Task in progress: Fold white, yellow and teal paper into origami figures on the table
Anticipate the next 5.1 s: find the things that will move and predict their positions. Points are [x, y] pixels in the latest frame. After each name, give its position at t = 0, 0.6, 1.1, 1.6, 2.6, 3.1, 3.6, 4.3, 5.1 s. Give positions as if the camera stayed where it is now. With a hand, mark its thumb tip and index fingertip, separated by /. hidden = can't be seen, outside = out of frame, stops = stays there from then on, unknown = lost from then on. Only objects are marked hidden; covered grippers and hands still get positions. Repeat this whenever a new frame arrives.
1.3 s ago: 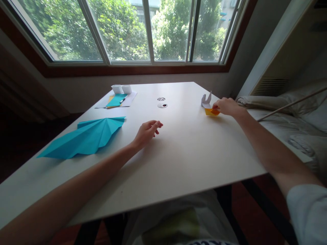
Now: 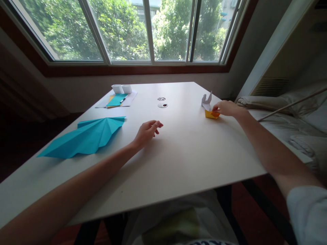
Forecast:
creased teal paper sheet: [89, 137] [89, 137] [89, 137] [96, 138] [160, 146] [170, 148] [172, 149] [173, 142] [172, 142]
left hand: [161, 122]/[162, 127] [161, 122]/[162, 127] [146, 116]/[145, 118] [124, 124]/[114, 128] [163, 139]/[170, 136] [165, 139]/[168, 134] [167, 143]/[167, 127] [151, 122]/[146, 121] [151, 130]/[150, 130]
right hand: [216, 113]/[214, 112] [215, 108]/[213, 108] [187, 122]/[185, 124] [182, 128]/[181, 129] [178, 134]/[175, 129] [176, 132]/[177, 130] [173, 134]/[169, 126] [180, 132]/[179, 121] [178, 138]/[172, 132]

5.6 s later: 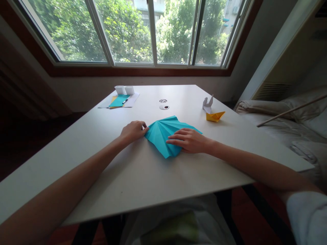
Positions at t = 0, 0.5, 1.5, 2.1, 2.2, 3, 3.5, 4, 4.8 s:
creased teal paper sheet: [168, 136] [172, 114] [173, 140] [173, 138] [172, 139] [166, 150] stops
left hand: [150, 128]/[147, 130] [140, 110]/[146, 115] [163, 140]/[166, 132] [157, 144]/[157, 126] [155, 143]/[156, 126] [162, 135]/[159, 131] [166, 138]/[164, 130] [164, 138]/[163, 127] unknown
right hand: [177, 145]/[167, 144] [191, 111]/[188, 111] [179, 136]/[172, 133] [178, 141]/[171, 133] [178, 143]/[171, 134] [172, 151]/[167, 143] [174, 146]/[170, 138] [183, 145]/[181, 126] [182, 144]/[173, 126]

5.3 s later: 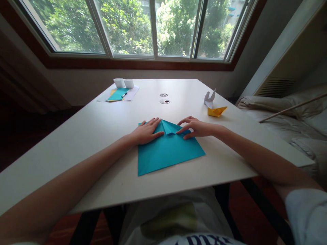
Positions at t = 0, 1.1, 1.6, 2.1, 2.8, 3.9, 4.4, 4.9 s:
creased teal paper sheet: [169, 146] [169, 146] [168, 146] [168, 146] [167, 145] [177, 137] [175, 133] [168, 123]
left hand: [164, 132]/[162, 120] [165, 135]/[170, 130] [164, 134]/[169, 130] [164, 134]/[169, 130] [163, 133]/[164, 126] [163, 134]/[162, 134] [165, 134]/[165, 134] [161, 131]/[162, 125]
right hand: [184, 139]/[177, 135] [186, 131]/[180, 128] [175, 126]/[172, 119] [162, 120]/[164, 115] [166, 129]/[165, 118] [173, 133]/[173, 130] [175, 136]/[168, 129] [192, 128]/[179, 128]

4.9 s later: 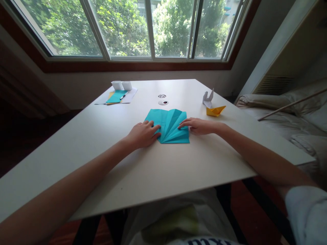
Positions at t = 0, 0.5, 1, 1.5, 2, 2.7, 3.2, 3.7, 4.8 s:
right hand: [191, 129]/[178, 130] [188, 130]/[179, 128] [180, 127]/[178, 123] [177, 129]/[174, 123] [175, 139]/[167, 140] [168, 139]/[168, 138] [173, 127]/[177, 123] [181, 120]/[185, 118] [172, 144]/[173, 138]

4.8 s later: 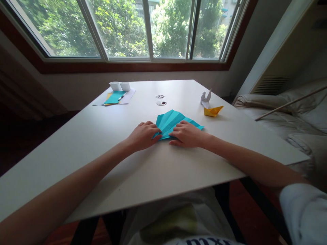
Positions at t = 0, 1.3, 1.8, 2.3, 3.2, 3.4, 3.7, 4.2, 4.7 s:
creased teal paper sheet: [170, 125] [170, 149] [170, 148] [172, 146] [172, 148] stops
left hand: [161, 135]/[161, 134] [162, 139]/[164, 132] [162, 138]/[166, 129] [163, 138]/[166, 129] [163, 138]/[165, 130] [163, 138]/[163, 130] [162, 139]/[163, 132] [162, 137]/[167, 134] [167, 142]/[172, 136]
right hand: [169, 144]/[171, 138] [170, 144]/[164, 138] [171, 142]/[165, 136] [183, 123]/[182, 122] [178, 134]/[174, 134] [178, 136]/[174, 136] [179, 137]/[175, 138] [180, 141]/[172, 136] [178, 140]/[171, 128]

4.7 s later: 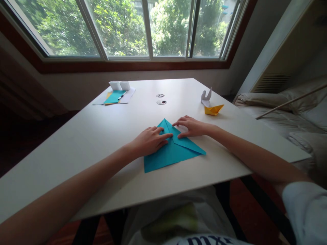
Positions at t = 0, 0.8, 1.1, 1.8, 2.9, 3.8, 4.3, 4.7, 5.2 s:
creased teal paper sheet: [170, 148] [170, 148] [170, 148] [170, 148] [176, 145] [177, 133] [168, 124] stops
left hand: [168, 141]/[173, 135] [167, 141]/[172, 135] [167, 141]/[172, 135] [167, 142]/[172, 135] [168, 138]/[167, 136] [167, 143]/[172, 142] [164, 136]/[168, 135] [168, 139]/[173, 138] [169, 141]/[172, 139]
right hand: [178, 139]/[172, 127] [164, 120]/[165, 112] [164, 121]/[165, 112] [194, 149]/[179, 125] [176, 138]/[174, 130] [179, 139]/[172, 130] [186, 126]/[184, 126] [184, 132]/[179, 130] [182, 133]/[176, 132]

